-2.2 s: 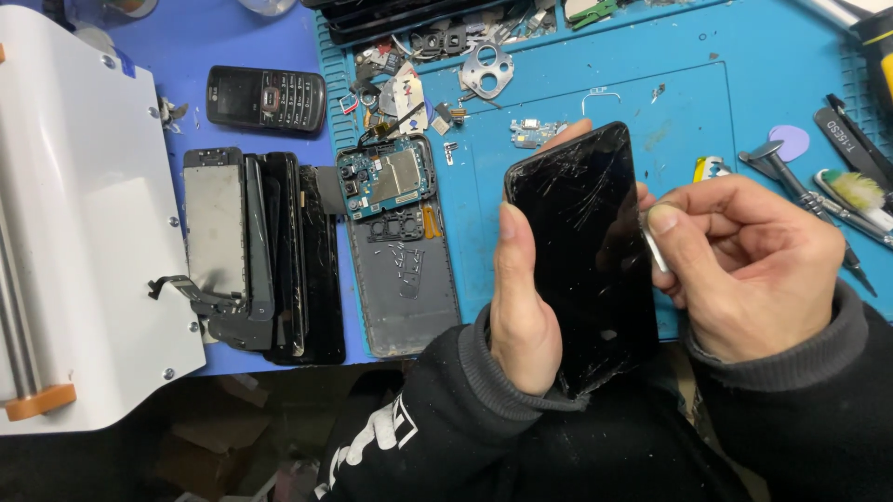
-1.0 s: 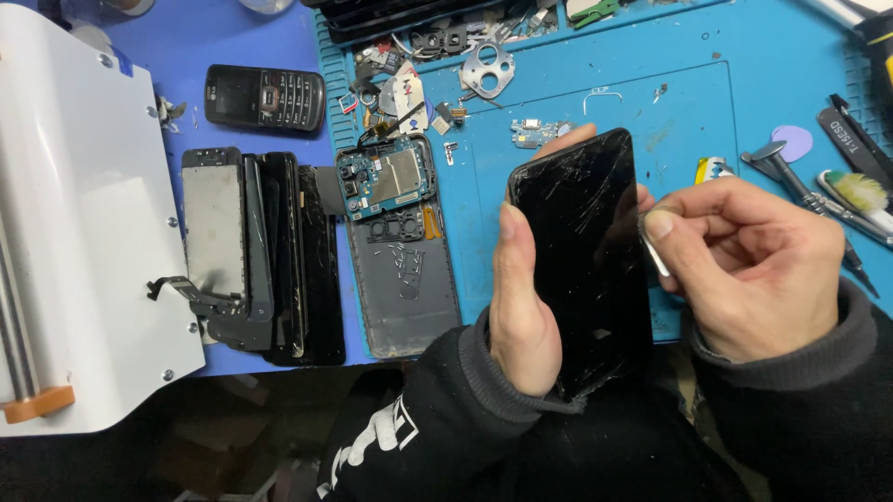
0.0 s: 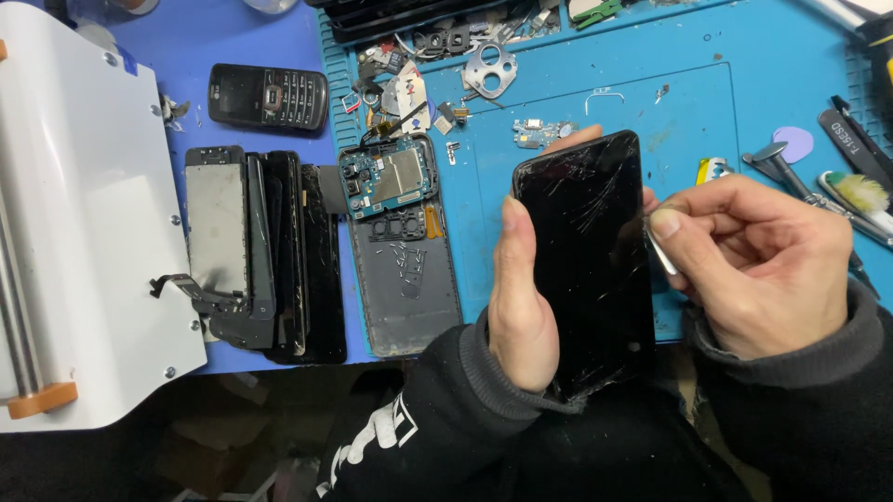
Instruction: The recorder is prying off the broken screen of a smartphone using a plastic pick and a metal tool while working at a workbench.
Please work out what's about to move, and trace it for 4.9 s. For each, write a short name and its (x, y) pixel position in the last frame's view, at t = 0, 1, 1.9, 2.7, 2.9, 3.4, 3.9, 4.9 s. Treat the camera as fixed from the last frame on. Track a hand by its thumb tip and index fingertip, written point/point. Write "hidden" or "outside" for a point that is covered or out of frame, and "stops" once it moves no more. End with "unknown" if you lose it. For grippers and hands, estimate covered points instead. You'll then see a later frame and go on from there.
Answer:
black smartphone with cracked screen: (587, 261) (594, 259) (596, 264) (595, 262) (597, 262) (605, 267) (597, 264) (593, 267)
thin shiny pry tool: (661, 252) (669, 249) (667, 244) (668, 245) (670, 243) (678, 238) (670, 242) (666, 254)
left hand: (508, 198)/(590, 150) (513, 196)/(600, 149) (517, 197)/(601, 151) (516, 194)/(601, 160) (518, 195)/(604, 161) (526, 194)/(611, 164) (517, 195)/(604, 150) (504, 190)/(596, 139)
right hand: (663, 219)/(658, 215) (669, 214)/(665, 211) (672, 212)/(669, 208) (671, 213)/(665, 207) (674, 211)/(670, 207) (689, 198)/(687, 203) (674, 207)/(672, 206) (665, 220)/(663, 216)

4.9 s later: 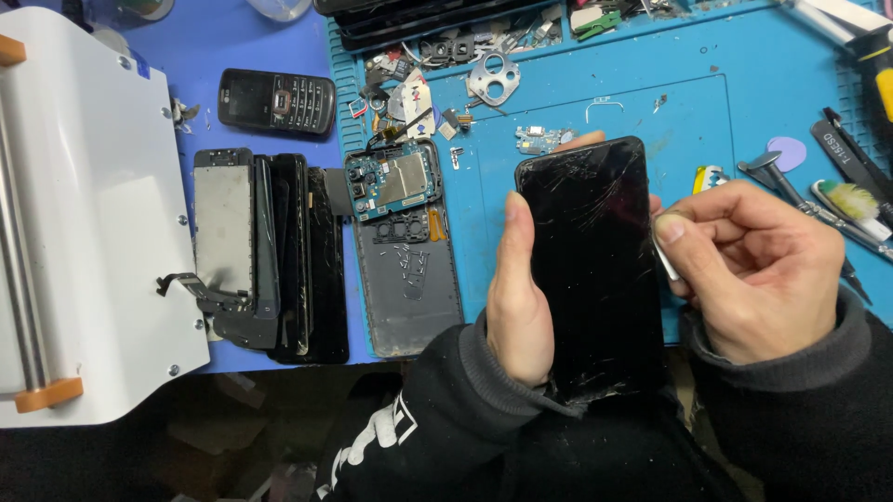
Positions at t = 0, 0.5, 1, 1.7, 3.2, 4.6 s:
left hand: (508, 192)/(599, 144) (516, 195)/(604, 156) (511, 183)/(600, 153) (499, 196)/(585, 168) (524, 204)/(608, 159) (534, 202)/(612, 172)
right hand: (665, 224)/(663, 221) (673, 217)/(671, 217) (680, 216)/(675, 210) (669, 221)/(667, 220) (675, 215)/(673, 215) (681, 211)/(684, 216)

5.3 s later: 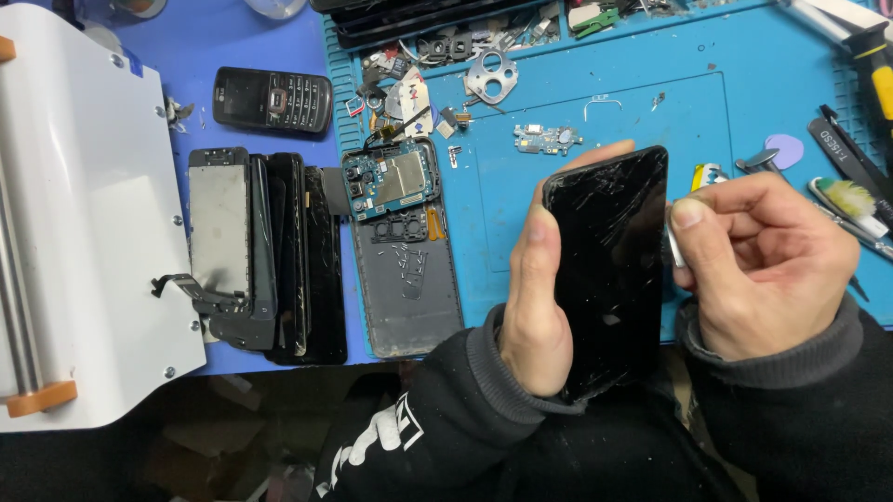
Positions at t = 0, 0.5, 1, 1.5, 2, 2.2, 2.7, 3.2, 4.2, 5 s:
black smartphone with cracked screen: (607, 272) (601, 270) (604, 268) (606, 268) (605, 273) (603, 272) (606, 267) (605, 274) (569, 268) (578, 275)
thin shiny pry tool: (675, 245) (669, 252) (671, 246) (675, 244) (681, 248) (676, 246) (669, 244) (671, 251) (663, 269) (662, 242)
left hand: (535, 209)/(611, 178) (522, 197)/(608, 175) (527, 204)/(607, 170) (532, 205)/(609, 174) (520, 183)/(609, 150) (522, 189)/(607, 154) (537, 208)/(610, 172) (540, 215)/(611, 178) (472, 196)/(557, 158) (483, 197)/(567, 169)
right hand: (678, 206)/(684, 212) (672, 214)/(674, 216) (678, 206)/(681, 216) (683, 203)/(684, 214) (688, 205)/(683, 215) (681, 207)/(682, 214) (675, 205)/(683, 215) (672, 213)/(679, 217) (685, 277)/(673, 233) (676, 235)/(665, 235)

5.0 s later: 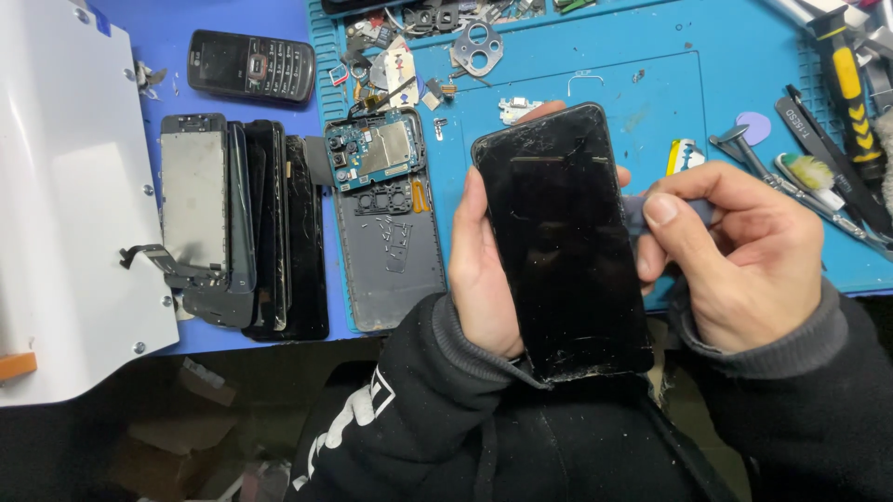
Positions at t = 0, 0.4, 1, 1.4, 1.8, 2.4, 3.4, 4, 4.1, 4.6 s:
black smartphone with cracked screen: (562, 244) (562, 247) (572, 253) (574, 248) (576, 252) (573, 260) (570, 255) (576, 250) (571, 249) (569, 257)
thin shiny pry tool: (642, 213) (646, 218) (666, 219) (661, 202) (671, 206) (674, 206) (671, 215) (673, 196) (665, 191) (670, 197)
left hand: (467, 165)/(551, 137) (471, 170)/(560, 141) (490, 162)/(579, 140) (483, 160)/(570, 132) (495, 157)/(581, 136) (495, 164)/(580, 142) (481, 166)/(571, 134) (490, 168)/(577, 140) (479, 166)/(562, 137) (489, 158)/(582, 134)
right hand: (655, 205)/(644, 207) (669, 211)/(648, 220) (650, 216)/(634, 226) (650, 193)/(623, 184) (654, 196)/(632, 187) (648, 200)/(634, 206) (651, 210)/(638, 218) (653, 182)/(632, 179) (651, 176)/(638, 195) (649, 192)/(627, 186)

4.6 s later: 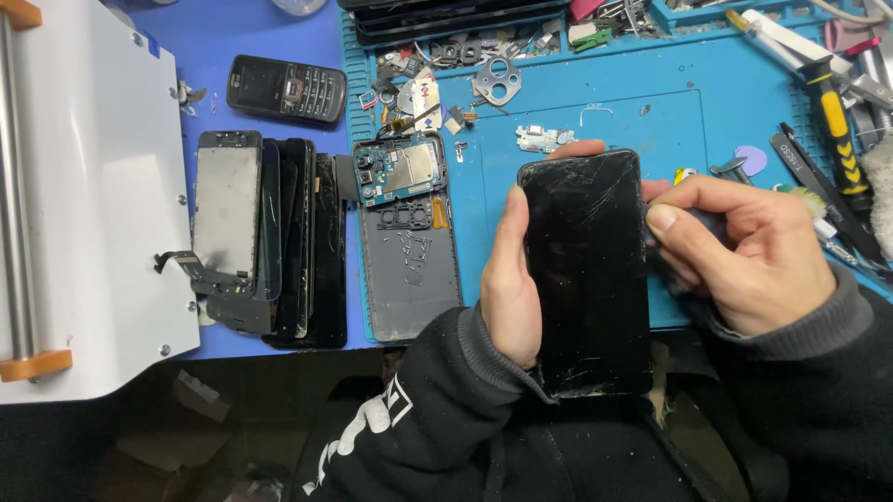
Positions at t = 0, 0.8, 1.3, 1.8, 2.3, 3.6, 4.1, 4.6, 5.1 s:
thin shiny pry tool: (678, 223) (675, 226) (680, 210) (683, 205) (681, 203) (685, 204) (682, 221) (694, 209) (694, 210)
left hand: (515, 181)/(599, 162) (498, 181)/(580, 134) (513, 178)/(598, 142) (499, 180)/(594, 125) (506, 176)/(588, 137) (512, 176)/(597, 142) (518, 175)/(604, 148) (530, 170)/(618, 153) (527, 170)/(612, 153)
right hand: (658, 218)/(637, 212) (648, 222)/(638, 226) (652, 205)/(630, 201) (656, 192)/(638, 203) (652, 187)/(631, 189) (673, 188)/(650, 189) (663, 211)/(636, 212) (674, 199)/(651, 203) (672, 198)/(652, 200)

